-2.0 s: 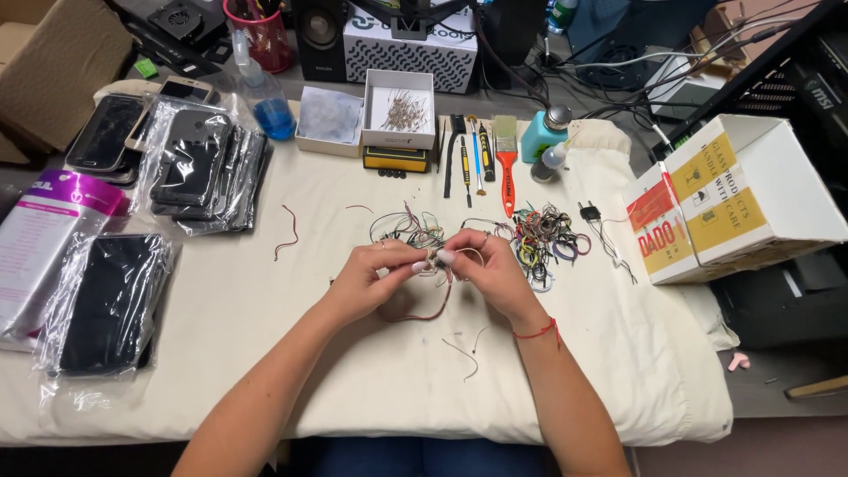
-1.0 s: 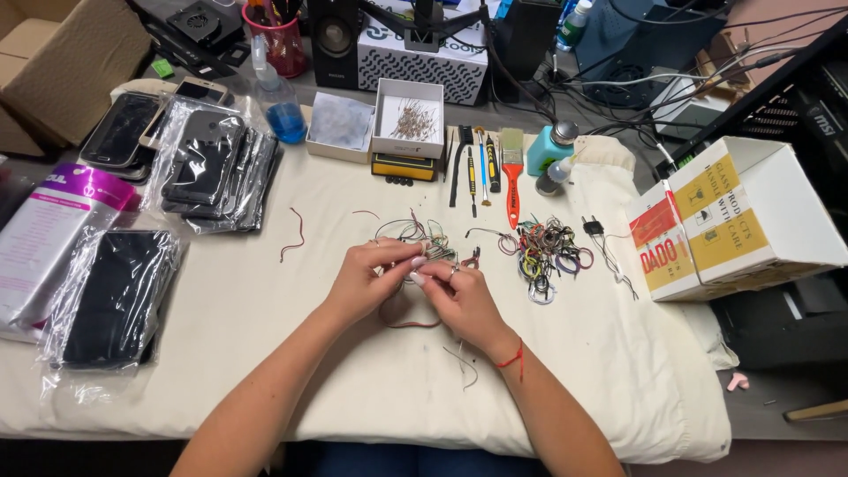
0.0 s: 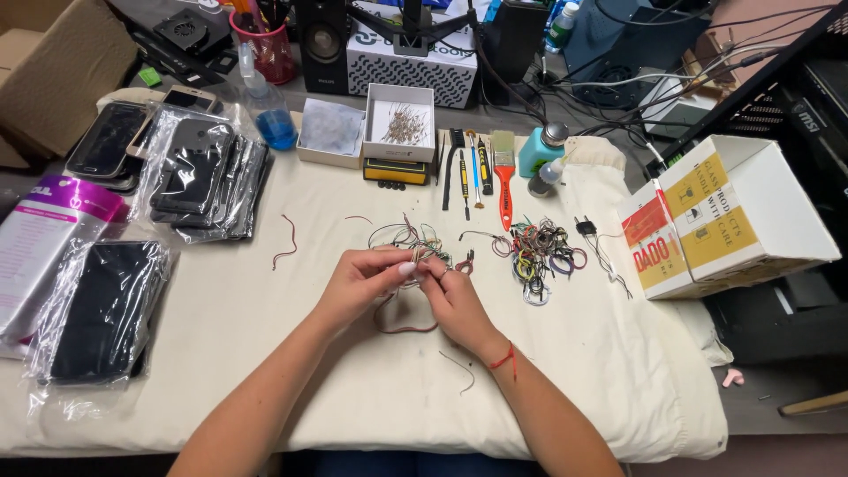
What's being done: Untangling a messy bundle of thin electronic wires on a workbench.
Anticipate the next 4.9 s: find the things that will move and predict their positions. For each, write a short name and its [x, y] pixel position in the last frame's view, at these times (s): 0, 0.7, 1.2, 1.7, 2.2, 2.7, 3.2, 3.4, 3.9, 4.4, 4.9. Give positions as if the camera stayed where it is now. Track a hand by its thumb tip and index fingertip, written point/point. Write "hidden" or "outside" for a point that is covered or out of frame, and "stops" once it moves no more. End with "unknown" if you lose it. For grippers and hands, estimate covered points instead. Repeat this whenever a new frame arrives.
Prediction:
left hand: [413, 269]/[423, 250] [414, 284]/[424, 268] [416, 298]/[424, 279] [417, 282]/[420, 264] [404, 267]/[407, 251] [401, 266]/[408, 252] [408, 276]/[415, 261] stops
right hand: [417, 268]/[408, 273] [428, 270]/[429, 265] [425, 273]/[431, 268] [422, 272]/[426, 264] [440, 273]/[435, 250] [442, 266]/[436, 263] [440, 263]/[436, 259] [439, 260]/[434, 255] [432, 254]/[429, 251] [424, 265]/[434, 251] [407, 279]/[409, 266]

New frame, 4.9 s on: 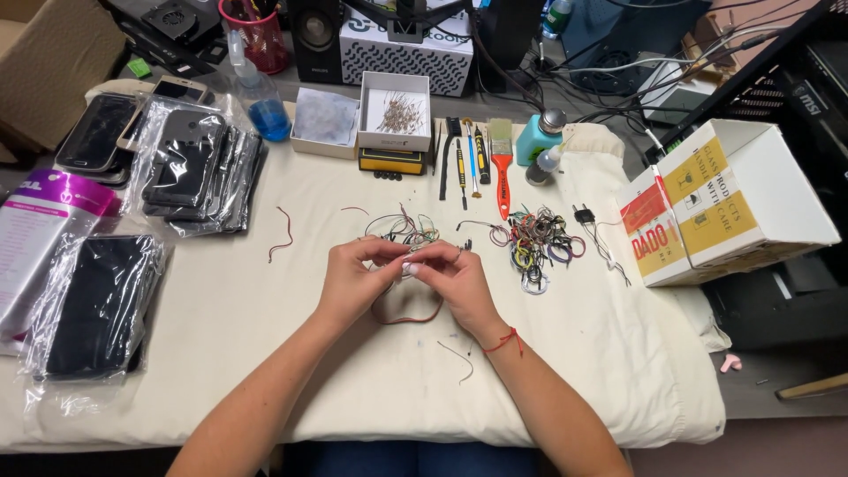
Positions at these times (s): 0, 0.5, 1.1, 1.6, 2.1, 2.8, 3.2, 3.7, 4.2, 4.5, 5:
thin white wire: [408, 264] [424, 250] [416, 255] stops
left hand: [406, 265]/[409, 249] [409, 260]/[409, 242] [411, 256]/[406, 238] [410, 253]/[404, 237] [414, 258]/[409, 242] [401, 243]/[395, 229] [404, 246]/[399, 232] [415, 255]/[408, 238] [402, 249]/[396, 237] stops
right hand: [404, 270]/[405, 256] [444, 243]/[446, 239] [427, 257]/[426, 250] [406, 271]/[415, 245] [416, 255]/[421, 246] [432, 252]/[428, 254] [427, 252]/[426, 249] [426, 256]/[429, 244] [419, 254]/[409, 249] [417, 253]/[412, 247] [422, 253]/[418, 246]

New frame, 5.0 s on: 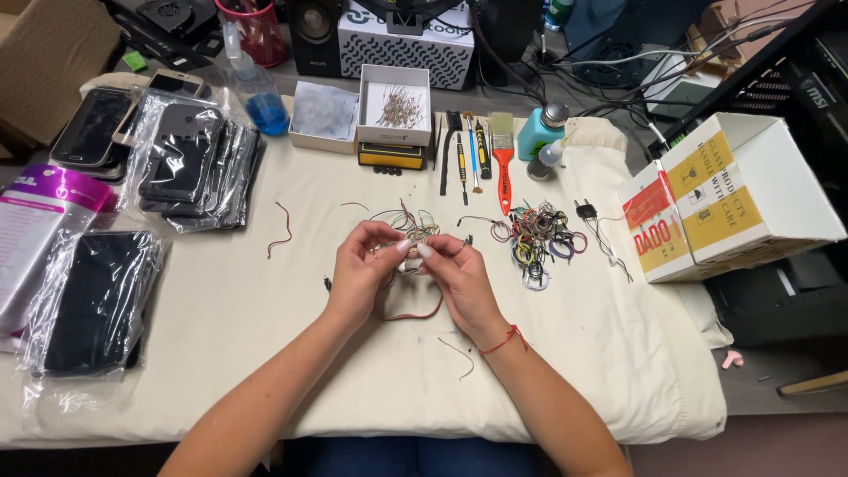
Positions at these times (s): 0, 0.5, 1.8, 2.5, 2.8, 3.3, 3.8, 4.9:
thin white wire: [412, 249] [416, 249] [515, 205] [595, 220] stops
multicolored ribbon cable: [409, 315] [409, 315] [409, 315] [409, 315] [409, 315] [401, 314] [433, 272] [461, 245]
tangle of thin green, white and black wires: [409, 228] [409, 228] [409, 228] [409, 228] [409, 228] [409, 228] [409, 228] [426, 251]
left hand: [406, 249]/[400, 237] [414, 252]/[410, 241] [398, 241]/[402, 231] [379, 236]/[373, 220] [373, 265]/[373, 254] [387, 242]/[394, 236] [421, 279]/[413, 280] [395, 252]/[409, 241]
right hand: [421, 249]/[418, 242] [421, 249]/[418, 244] [518, 208]/[515, 205] [599, 222]/[610, 222] [612, 200]/[610, 192] [410, 313]/[411, 309] [447, 267]/[447, 268] [497, 233]/[509, 236]

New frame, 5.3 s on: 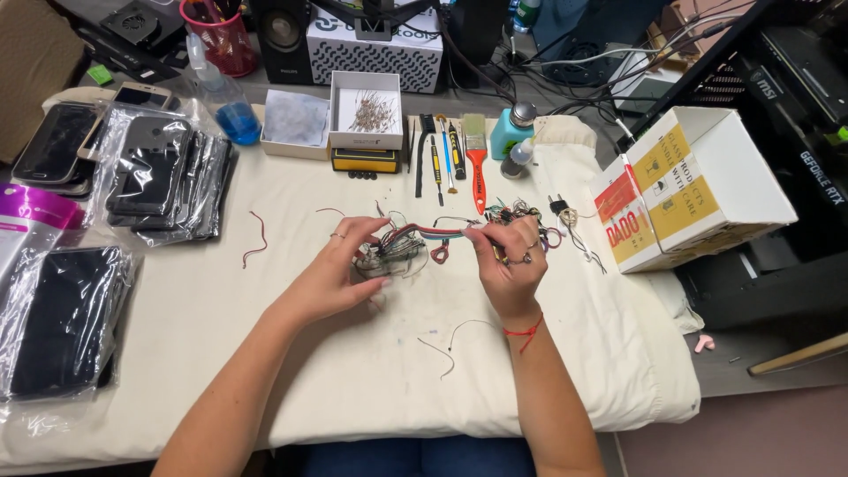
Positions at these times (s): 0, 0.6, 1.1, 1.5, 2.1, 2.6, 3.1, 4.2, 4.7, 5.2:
multicolored ribbon cable: [444, 233] [476, 204] [450, 218] [433, 251] [405, 227] [373, 252] [398, 273] [418, 241] [415, 264] [410, 248]
thin black wire: hidden [304, 215] [320, 254] stops
left hand: [377, 279]/[388, 222] [316, 233]/[317, 216] [325, 217]/[306, 238] [391, 282]/[403, 275] [357, 287]/[372, 282] [365, 244]/[378, 222] [375, 258]/[391, 249] [395, 282]/[408, 274] [404, 283]/[419, 284] [395, 272]/[406, 280]
right hand: [466, 226]/[480, 230] [520, 208]/[523, 216] [502, 211]/[503, 219] [462, 231]/[468, 233] [451, 230]/[451, 216] [395, 276]/[394, 285] [400, 288]/[398, 295] [398, 276]/[390, 260] [413, 255]/[410, 233] [425, 252]/[408, 221]

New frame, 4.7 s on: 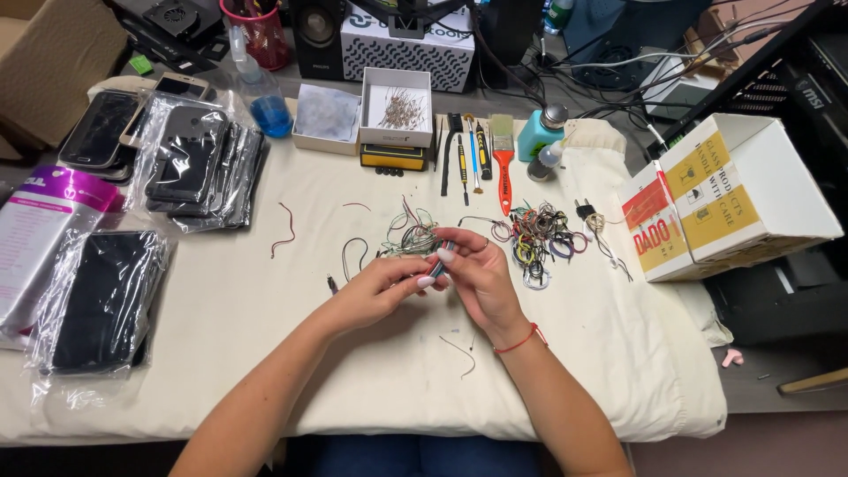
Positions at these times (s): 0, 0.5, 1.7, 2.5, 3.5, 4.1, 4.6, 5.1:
multicolored ribbon cable: [440, 262] [436, 246] [411, 246] [404, 246] [418, 265] [426, 274] [425, 276] [431, 268]
left hand: [430, 281]/[444, 282] [421, 270]/[432, 278] [406, 245]/[420, 232] [405, 252]/[412, 235] [417, 291]/[429, 278] [420, 279]/[426, 251] [420, 281]/[420, 254] [421, 284]/[417, 254]
right hand: [439, 253]/[436, 232] [452, 251]/[436, 220] [402, 279]/[405, 250] [406, 288]/[397, 273] [419, 266]/[430, 255] [432, 250]/[440, 247] [432, 253]/[433, 246] [450, 242]/[451, 239]

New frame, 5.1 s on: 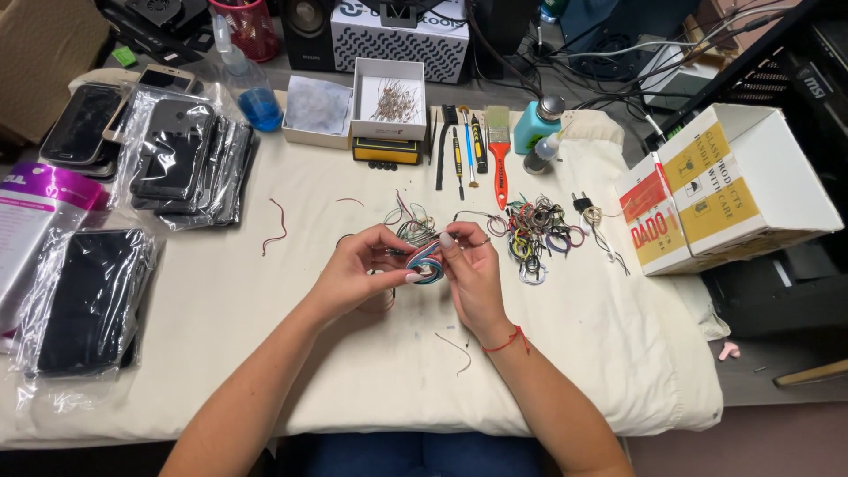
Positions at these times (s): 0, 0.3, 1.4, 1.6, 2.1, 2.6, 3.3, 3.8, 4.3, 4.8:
multicolored ribbon cable: [425, 262] [426, 263] [419, 246] [418, 246] [418, 254] [418, 267] [412, 252] [417, 251] stops
left hand: [416, 280]/[412, 249] [415, 278]/[409, 251] [414, 260]/[404, 238] [415, 257]/[406, 235] [415, 262]/[409, 242] [406, 270]/[426, 253] [403, 255]/[413, 234] [410, 252]/[415, 241] [416, 263]/[425, 258] [415, 260]/[432, 251]
right hand: [445, 236]/[446, 233] [442, 233]/[444, 227] [423, 254]/[413, 237] [421, 256]/[412, 240] [421, 271]/[412, 262] [424, 281]/[416, 276] [426, 265]/[427, 232] [427, 254]/[447, 241] [425, 251]/[438, 241] [426, 253]/[430, 246]

